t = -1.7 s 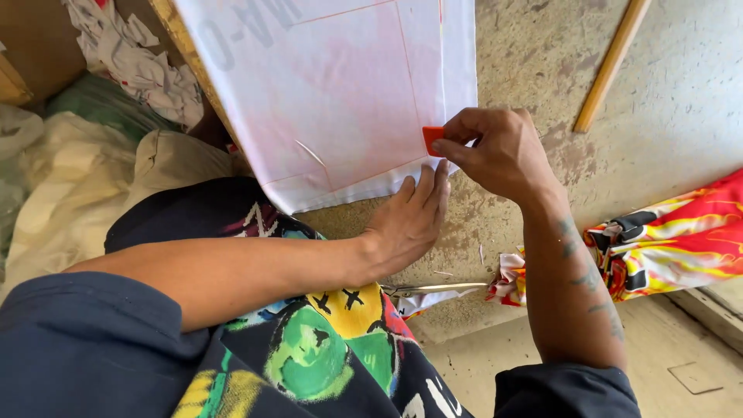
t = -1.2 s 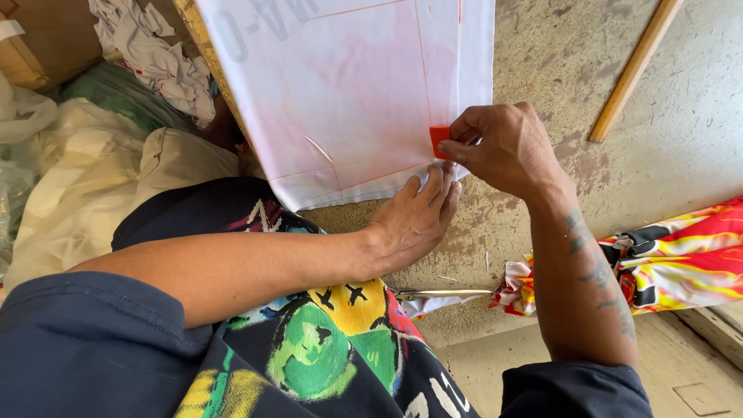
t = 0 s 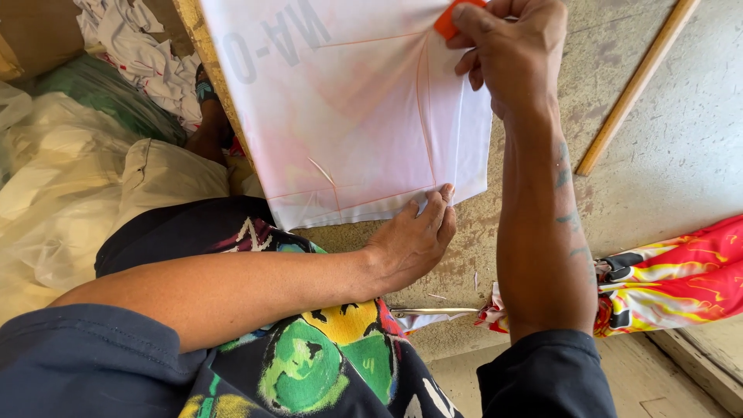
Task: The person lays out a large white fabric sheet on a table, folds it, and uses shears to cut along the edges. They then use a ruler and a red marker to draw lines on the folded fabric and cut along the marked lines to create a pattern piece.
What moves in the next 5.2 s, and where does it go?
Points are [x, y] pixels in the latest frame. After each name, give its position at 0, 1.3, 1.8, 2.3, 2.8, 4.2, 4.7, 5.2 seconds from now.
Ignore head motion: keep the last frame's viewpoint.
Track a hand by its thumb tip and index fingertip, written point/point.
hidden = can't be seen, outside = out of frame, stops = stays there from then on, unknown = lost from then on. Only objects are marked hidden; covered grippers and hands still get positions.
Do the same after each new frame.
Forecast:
red tailor's chalk: [455, 17] [567, 121] stops
large metal shears: [424, 310] [413, 315] [196, 257] [230, 242] [228, 234] [272, 164] [287, 140] [318, 150]
left hand: [432, 232]/[448, 208] [343, 145]/[355, 154] [321, 132]/[362, 139] [315, 152]/[360, 147] [321, 156]/[362, 150] [333, 140]/[369, 143] [340, 104]/[384, 132] [328, 98]/[375, 124]
right hand: [460, 9]/[463, 30] [346, 296]/[373, 310] [102, 287]/[178, 267] [139, 244]/[221, 250] [142, 254]/[222, 244] [227, 106]/[265, 175] [269, 75]/[277, 147] [298, 90]/[300, 138]

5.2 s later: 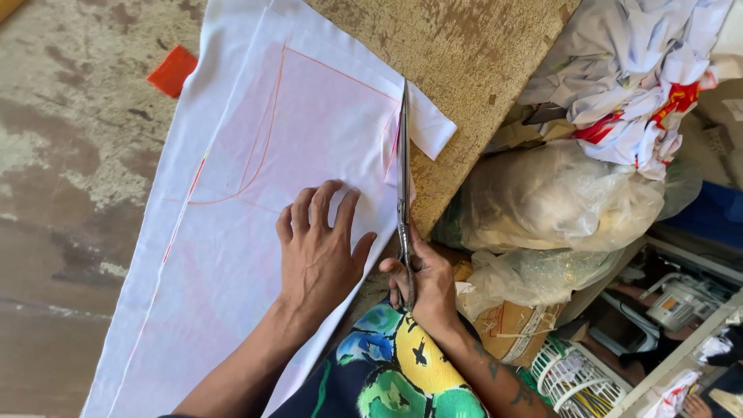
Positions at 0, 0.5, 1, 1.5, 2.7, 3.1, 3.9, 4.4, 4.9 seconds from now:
large metal shears: [403, 209] [487, 196] [479, 139] [471, 129] [435, 37] outside outside outside outside
left hand: [369, 238]/[355, 197] [407, 222]/[389, 190] [400, 187]/[392, 177] [416, 185]/[394, 172] [419, 167]/[400, 162] [398, 127]/[369, 103] [403, 99]/[358, 96] [385, 117]/[358, 95] [382, 118]/[356, 96]
right hand: [382, 263]/[404, 219] [493, 249]/[496, 195] [513, 187]/[489, 130] [500, 182]/[477, 129] [493, 76]/[456, 29] outside outside outside outside

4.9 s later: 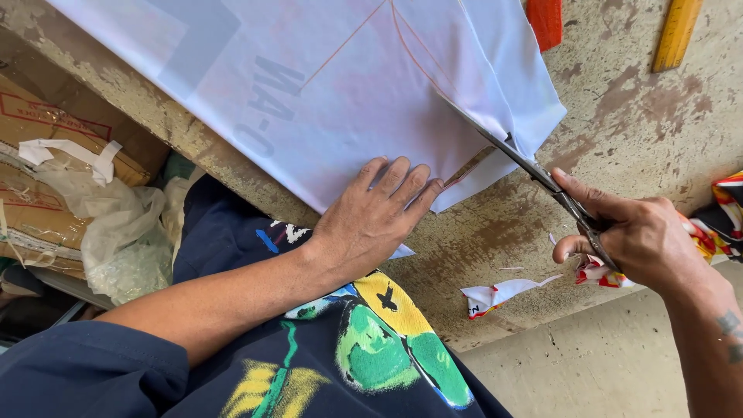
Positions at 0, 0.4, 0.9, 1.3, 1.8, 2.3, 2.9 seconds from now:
large metal shears: [548, 183] [524, 170] [513, 168] [482, 174] [434, 177] [391, 176] [358, 160]
left hand: [411, 199]/[438, 179] [414, 198]/[439, 178] [408, 201]/[437, 179] [399, 225]/[425, 187] [363, 199]/[378, 164] [322, 141]/[338, 104] [294, 86]/[314, 50]
right hand: [563, 241]/[564, 173] [529, 253]/[547, 170] [516, 250]/[538, 172] [480, 248]/[501, 179] [417, 251]/[452, 189] [348, 248]/[403, 191] [294, 226]/[366, 181]

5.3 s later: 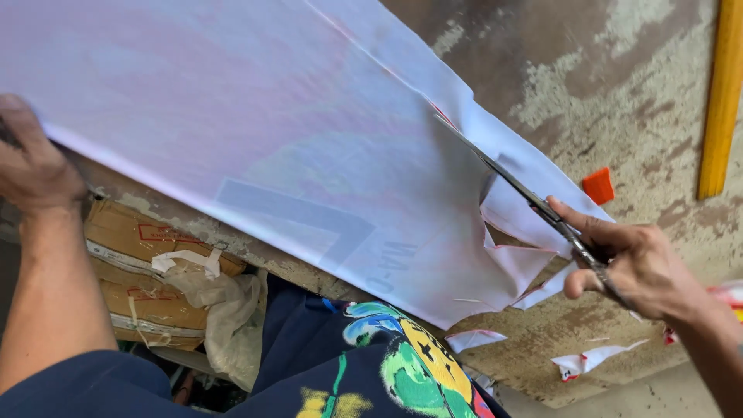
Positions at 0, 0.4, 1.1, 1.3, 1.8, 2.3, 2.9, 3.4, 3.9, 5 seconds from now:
large metal shears: [540, 207] [528, 181] [454, 103] [418, 76] [357, 20] outside outside outside [584, 257] [554, 361]
right hand: [561, 287]/[554, 206] [542, 263]/[548, 174] [472, 195]/[480, 99] [427, 169]/[440, 62] [376, 130]/[386, 23] [317, 74]/outside outside outside [498, 287]/[583, 276] unknown

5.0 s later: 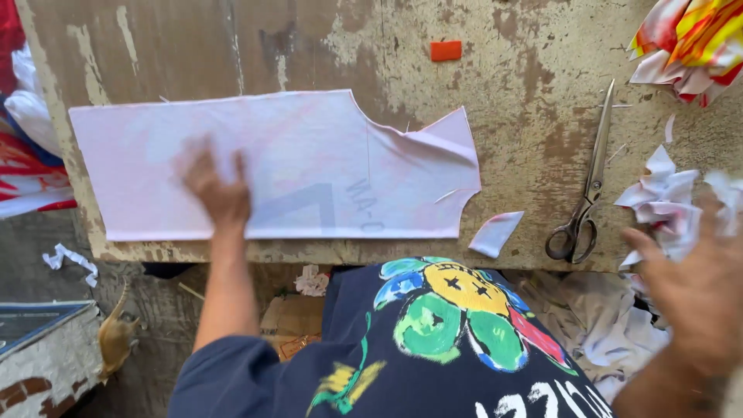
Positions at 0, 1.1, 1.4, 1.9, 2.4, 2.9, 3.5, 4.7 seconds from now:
jersey back panel with name, number and white reverse: [279, 168] [279, 168] [279, 168] [279, 168] [279, 168] [252, 182] [225, 96] [258, 131]
small red and yellow flame-print fabric piece: [691, 46] [691, 46] [694, 28] [582, 86] [423, 8] outside stops
left hand: [249, 150]/[219, 130] [330, 156]/[325, 135] [319, 165]/[317, 146] [444, 179]/[427, 32] [300, 4]/outside [264, 180]/[260, 134] [216, 178]/[166, 167] [230, 255]/[223, 244]

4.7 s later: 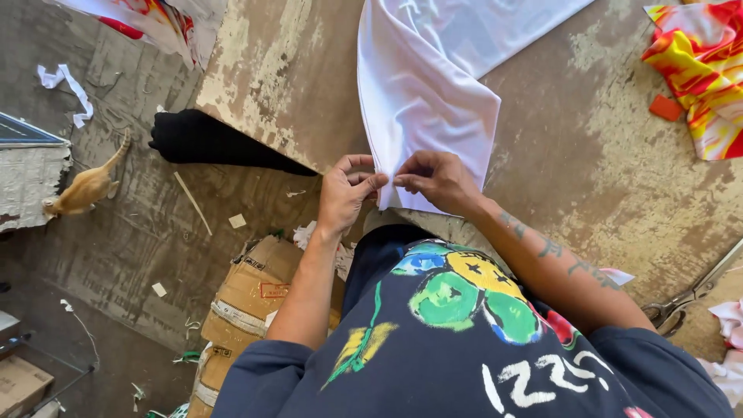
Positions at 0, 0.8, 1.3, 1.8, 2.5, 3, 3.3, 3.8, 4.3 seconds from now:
jersey back panel with name, number and white reverse: [435, 75] [440, 67] [440, 62] [566, 112] [496, 65] hidden hidden hidden hidden
flame-print jersey front panel with basketball logo: hidden hidden [387, 160] [419, 78] outside outside [490, 98] [527, 56] [469, 93]
left hand: [387, 177]/[372, 162] [374, 172]/[366, 158] [350, 171]/[335, 153] [472, 95]/[470, 75] outside [402, 64]/[428, 28] [417, 99]/[454, 64] [359, 37]/outside [393, 148]/[374, 85]
right hand: [395, 183]/[398, 177] [387, 177]/[392, 176] [430, 148]/[427, 149] [516, 232]/[524, 220] [481, 139]/[483, 92] unknown

